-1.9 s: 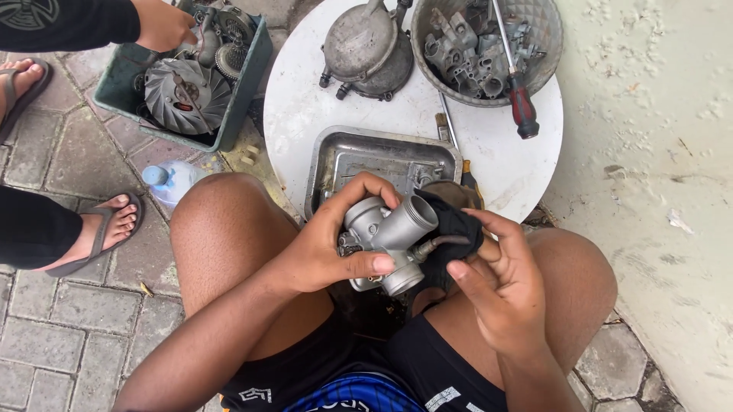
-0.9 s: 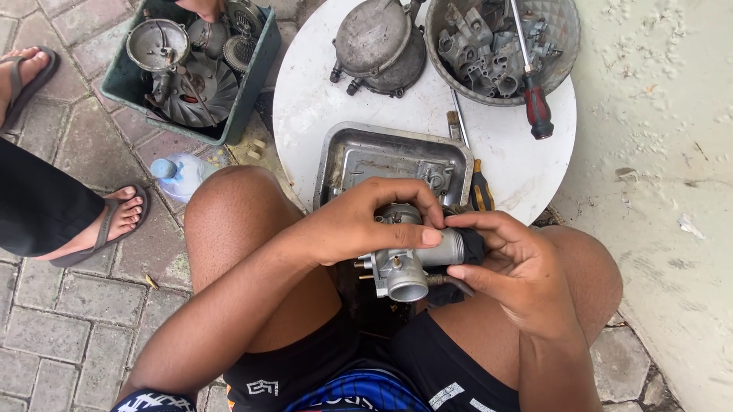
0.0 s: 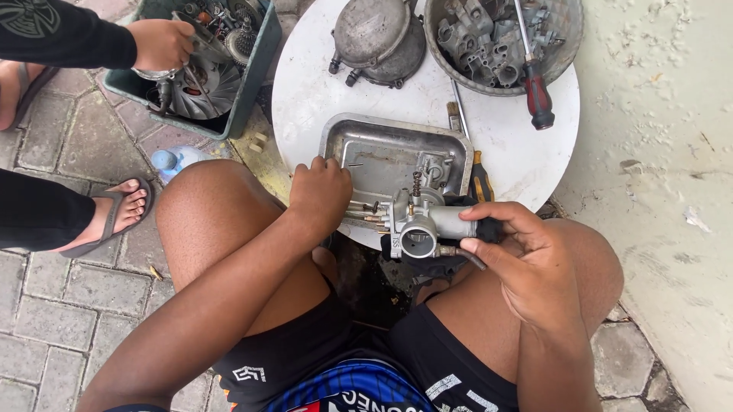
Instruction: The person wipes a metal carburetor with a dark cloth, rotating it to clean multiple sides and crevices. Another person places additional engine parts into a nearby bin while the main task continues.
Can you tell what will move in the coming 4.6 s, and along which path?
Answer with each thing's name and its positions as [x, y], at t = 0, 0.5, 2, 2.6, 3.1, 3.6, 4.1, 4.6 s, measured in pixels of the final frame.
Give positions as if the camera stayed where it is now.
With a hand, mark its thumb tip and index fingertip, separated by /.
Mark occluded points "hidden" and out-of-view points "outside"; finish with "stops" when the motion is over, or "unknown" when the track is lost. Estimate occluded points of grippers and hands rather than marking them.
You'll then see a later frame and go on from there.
silver metal carburetor: [419, 227] [427, 223] [412, 243] [421, 271] [428, 277] [411, 272] [416, 272] [423, 276]
black cloth: [475, 238] [484, 236] [451, 213] [449, 224] [459, 218] [476, 217] [474, 228] [474, 224]
small chrome slide cylinder: hidden [373, 191] [387, 188] [409, 201] [429, 207] [467, 202] hidden hidden
left hand: [329, 205]/[335, 184] [384, 208]/[368, 181] [413, 272]/[411, 216] [408, 308]/[426, 242] [421, 305]/[439, 245] [399, 288]/[425, 253] [410, 297]/[416, 256] [418, 303]/[428, 259]
right hand: [465, 243]/[468, 216] [470, 240]/[470, 217] [463, 232]/[468, 212] [442, 222]/[438, 212] [452, 213]/[444, 206] [502, 187]/[477, 182] [506, 208]/[498, 190] [510, 198]/[495, 184]

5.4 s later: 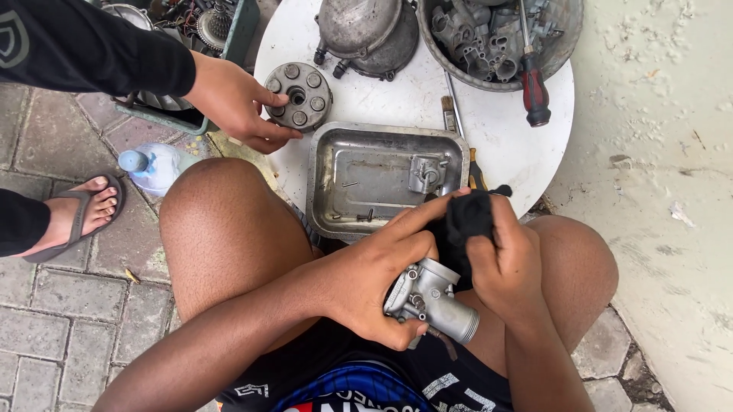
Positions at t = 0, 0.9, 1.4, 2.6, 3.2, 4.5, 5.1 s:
silver metal carburetor: [428, 300] [428, 292] [432, 290] [430, 281] [430, 278] [396, 228] [395, 232]
black cloth: [465, 227] [454, 219] [455, 224] [469, 229] [470, 229] [459, 250] [448, 255]
small chrome slide cylinder: hidden hidden [438, 219] [438, 217] [442, 221] [460, 229] [449, 236]
left hand: [424, 325]/[427, 278] [423, 315]/[418, 271] [423, 316]/[425, 267] [425, 308]/[435, 255] [421, 303]/[444, 235] [394, 241]/[387, 203] [400, 251]/[388, 209]
right hand: [481, 233]/[466, 217] [452, 228]/[446, 214] [462, 228]/[452, 231] [490, 231]/[477, 181] [440, 229]/[442, 214] [465, 236]/[452, 217] [439, 257]/[431, 220]

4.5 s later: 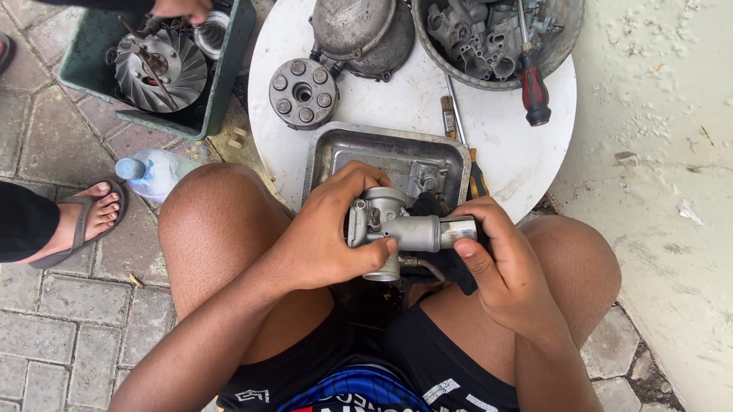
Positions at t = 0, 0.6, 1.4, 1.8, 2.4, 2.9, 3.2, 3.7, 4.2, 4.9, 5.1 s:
silver metal carburetor: [392, 232] [390, 237] [419, 266] [363, 238] [378, 224] [365, 222] [377, 224] [380, 221] [379, 229] [316, 260] [321, 260]
black cloth: [456, 254] [446, 259] [448, 243] [472, 247] [432, 240] [422, 250] [437, 233] [454, 241] [481, 247] hidden hidden
small chrome slide cylinder: [457, 232] [446, 240] [430, 251] [419, 259] [435, 221] [424, 218] [431, 228] [438, 217] [439, 239] [371, 285] [378, 278]
left hand: [390, 246]/[382, 207] [394, 256]/[383, 214] [411, 291]/[404, 247] [343, 240]/[378, 209] [376, 233]/[369, 203] [360, 213]/[362, 203] [378, 233]/[367, 206] [378, 210]/[377, 195] [371, 236]/[377, 205] [281, 264]/[345, 231] [287, 264]/[349, 226]
right hand: [462, 239]/[450, 220] [435, 261]/[428, 223] [512, 217]/[447, 259] [530, 253]/[512, 217] [437, 259]/[453, 209] [447, 237]/[450, 203] [429, 250]/[441, 199] [487, 233]/[463, 206] [514, 253]/[504, 220] unknown

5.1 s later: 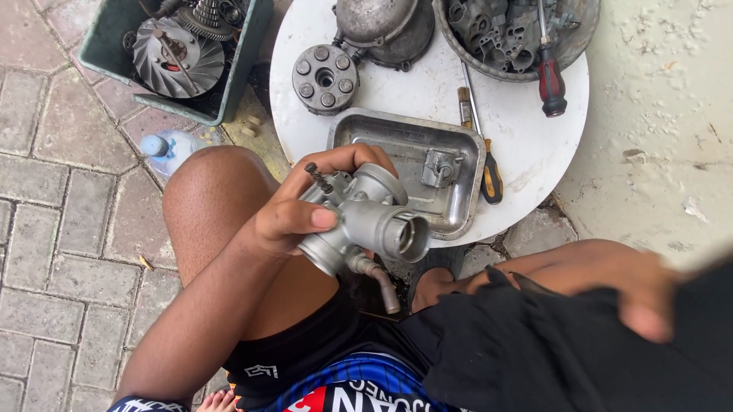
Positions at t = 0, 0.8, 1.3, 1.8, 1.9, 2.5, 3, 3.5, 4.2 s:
silver metal carburetor: [359, 220] [412, 222] [431, 228] [421, 174] [417, 171] [418, 185] [412, 183] [398, 204] [414, 230]
black cloth: hidden [464, 231] [455, 265] [447, 216] [448, 216] [418, 241] [426, 234] [453, 255] [439, 258]
small chrome slide cylinder: [411, 238] hidden hidden hidden hidden hidden hidden [397, 263] [394, 284]
left hand: [331, 218]/[382, 193] [427, 253]/[423, 202] [453, 273]/[450, 194] [416, 191]/[395, 148] [405, 182]/[388, 144] [378, 173]/[412, 169] [372, 179]/[398, 180] [351, 176]/[386, 165] [378, 198]/[408, 194]

